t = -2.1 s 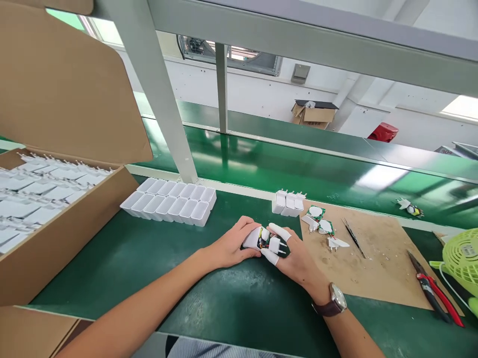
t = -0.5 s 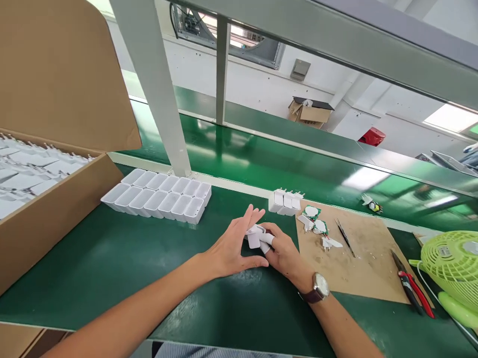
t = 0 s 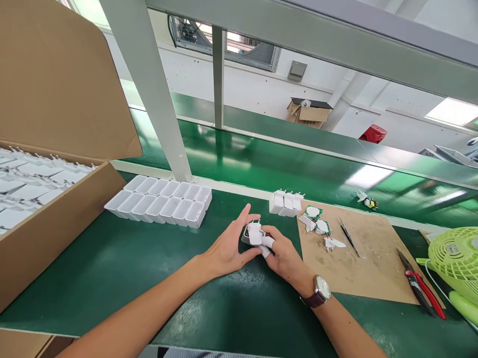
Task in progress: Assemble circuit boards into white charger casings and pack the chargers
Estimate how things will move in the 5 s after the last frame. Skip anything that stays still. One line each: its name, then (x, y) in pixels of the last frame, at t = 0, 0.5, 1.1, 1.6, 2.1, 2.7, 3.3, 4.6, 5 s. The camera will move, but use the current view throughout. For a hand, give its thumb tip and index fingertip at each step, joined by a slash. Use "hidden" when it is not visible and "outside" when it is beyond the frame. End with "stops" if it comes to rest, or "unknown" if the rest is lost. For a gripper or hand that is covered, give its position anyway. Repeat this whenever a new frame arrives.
circuit board with white plug cap: (255, 234) (249, 227) (249, 227) (249, 227) (249, 227) (264, 214) hidden (262, 231) (256, 229)
left hand: (259, 252)/(247, 205) (247, 232)/(253, 216) (248, 234)/(252, 217) (248, 233)/(252, 217) (247, 233)/(252, 217) (259, 249)/(253, 216) (260, 250)/(260, 226) (255, 250)/(261, 246) (255, 246)/(260, 239)
right hand: (262, 246)/(251, 236) (259, 246)/(252, 231) (261, 247)/(257, 232) (260, 247)/(252, 232) (259, 247)/(261, 228) (264, 238)/(260, 224) (266, 236)/(254, 232) (253, 254)/(255, 224) (253, 253)/(258, 220)

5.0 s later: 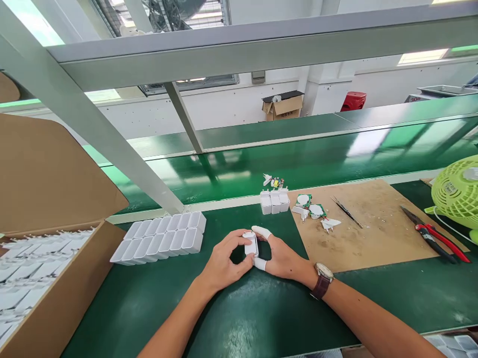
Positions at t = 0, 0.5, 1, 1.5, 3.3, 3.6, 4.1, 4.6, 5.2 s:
white charger casing: (251, 246) (251, 248) (251, 206) (255, 207) stops
circuit board with white plug cap: (249, 237) (249, 238) (248, 198) hidden hidden hidden hidden hidden hidden
circuit board with white plug cap: (275, 182) (275, 182) (275, 182) (275, 182) hidden (217, 188) (257, 248) (264, 256) (264, 256)
left hand: (250, 253)/(253, 246) (253, 259)/(251, 255) (255, 209)/(248, 205) (248, 194)/(249, 194) unknown
right hand: (253, 260)/(251, 227) (250, 264)/(250, 226) (258, 252)/(250, 229) (255, 256)/(247, 241) (286, 216)/(278, 216) (288, 217)/(279, 216) (286, 210)/(284, 185) (280, 212)/(275, 181) (278, 211)/(274, 181)

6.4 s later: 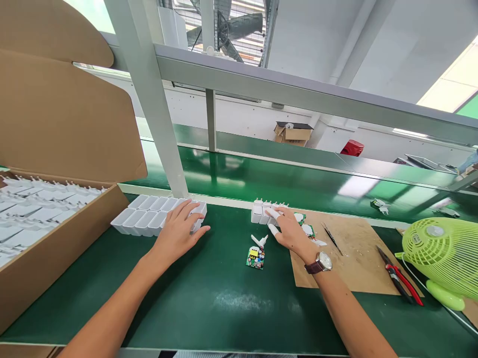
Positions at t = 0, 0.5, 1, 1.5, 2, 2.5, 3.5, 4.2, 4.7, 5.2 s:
circuit board with white plug cap: (256, 256) (256, 256) (256, 259) (263, 245) (257, 233) (252, 237) (250, 240) (250, 237) (251, 241) (241, 237)
white charger casing: hidden (192, 224) (216, 241) (236, 241) (240, 238) (238, 241) (238, 242) (238, 241) (240, 243) (241, 245)
left hand: (208, 226)/(203, 221) (200, 231)/(192, 232) (223, 253)/(216, 252) (243, 258)/(241, 226) (242, 253)/(240, 221) (240, 251)/(240, 220) (238, 249)/(241, 221) (240, 249)/(242, 220) (243, 252)/(246, 222) (240, 246)/(242, 223)
right hand: (273, 226)/(266, 210) (275, 258)/(249, 238) (270, 270)/(255, 243) (270, 253)/(262, 236) (265, 244)/(263, 221) (259, 253)/(259, 228) (260, 256)/(255, 231) (258, 251)/(255, 227) (254, 255)/(253, 230) (254, 252)/(245, 241)

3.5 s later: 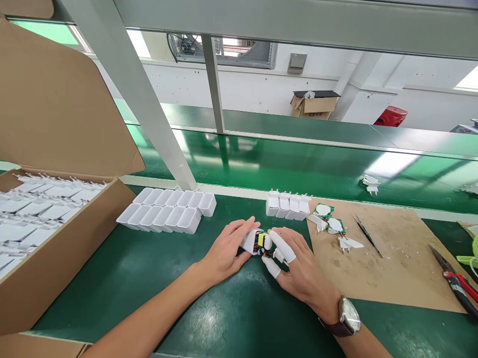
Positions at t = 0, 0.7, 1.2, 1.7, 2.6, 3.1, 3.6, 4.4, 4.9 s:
circuit board with white plug cap: (264, 243) (264, 241) (266, 245) (254, 238) (255, 243) (248, 236) (249, 236) (245, 237) (248, 235)
circuit board with white pad and plug: (370, 184) (370, 184) (370, 184) (370, 184) (370, 184) (370, 184) (370, 184) (294, 167) (356, 211)
left hand: (251, 248)/(253, 219) (253, 248)/(254, 217) (256, 251)/(258, 221) (253, 246)/(255, 219) (262, 266)/(240, 213) (250, 245)/(243, 211) (248, 245)/(250, 219) (245, 248)/(247, 222) (248, 245)/(249, 218)
right hand: (277, 257)/(270, 233) (274, 254)/(271, 229) (270, 258)/(268, 232) (269, 255)/(259, 242) (266, 252)/(257, 248) (264, 250)/(254, 237) (263, 254)/(255, 239) (293, 165)/(295, 165) (365, 210)/(355, 206)

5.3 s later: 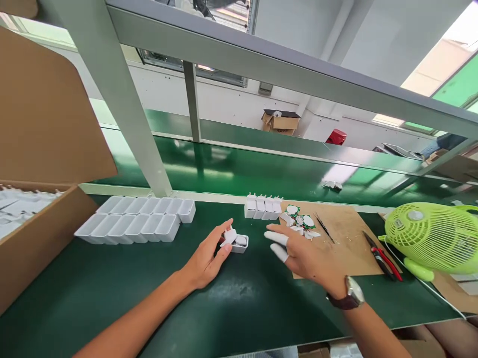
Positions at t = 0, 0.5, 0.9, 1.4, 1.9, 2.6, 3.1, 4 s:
circuit board with white plug cap: (231, 237) (230, 237) (232, 239) (232, 239) (237, 236) (243, 233) (239, 238) (237, 235)
left hand: (227, 244)/(232, 222) (227, 247)/(232, 223) (228, 247)/(232, 223) (230, 248)/(232, 223) (245, 261)/(232, 224) (237, 260)/(231, 221) (239, 259)/(239, 251) (238, 253)/(234, 249)
right hand: (278, 247)/(266, 234) (240, 253)/(234, 244) (246, 252)/(246, 238) (244, 253)/(235, 242) (246, 240)/(235, 241) (237, 257)/(248, 230) (237, 260)/(249, 219) (236, 258)/(243, 222)

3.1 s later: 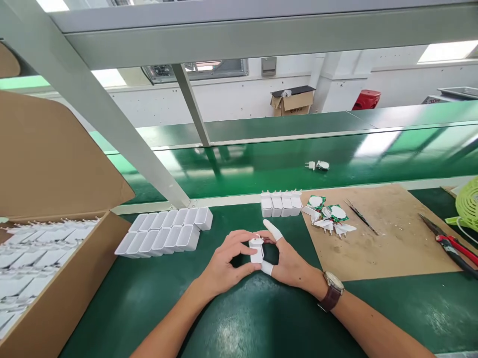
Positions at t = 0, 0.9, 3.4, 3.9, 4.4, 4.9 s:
white charger casing: (256, 252) (256, 248) hidden (257, 207) stops
circuit board with white plug cap: (319, 165) (319, 165) (319, 165) (260, 166) (244, 177) (265, 249)
left hand: (258, 264)/(257, 256) (257, 258)/(253, 253) (304, 172)/(303, 170) (254, 173)/(261, 162) (244, 185)/(233, 164) (222, 243)/(220, 222)
right hand: (259, 264)/(265, 219) (258, 262)/(260, 223) (256, 263)/(257, 257) (253, 263)/(253, 258) (264, 246)/(264, 222) (272, 256)/(259, 234)

